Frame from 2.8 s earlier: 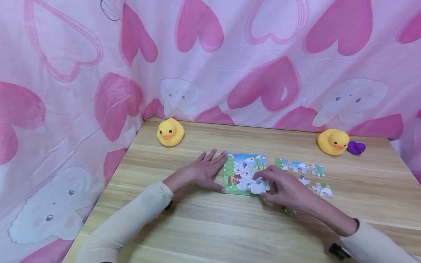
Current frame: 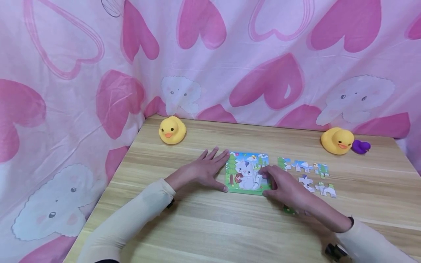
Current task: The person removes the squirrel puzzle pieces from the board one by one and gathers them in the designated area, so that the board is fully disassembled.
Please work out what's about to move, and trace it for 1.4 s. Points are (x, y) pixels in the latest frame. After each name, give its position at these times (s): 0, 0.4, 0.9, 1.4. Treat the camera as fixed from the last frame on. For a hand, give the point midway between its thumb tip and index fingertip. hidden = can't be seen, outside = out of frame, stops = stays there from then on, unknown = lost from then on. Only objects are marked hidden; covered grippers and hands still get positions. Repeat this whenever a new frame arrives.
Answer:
green and white corner puzzle piece: (264, 184) (262, 183) (297, 190) (336, 209)
right hand: (262, 184) (261, 185) (299, 193) (336, 210)

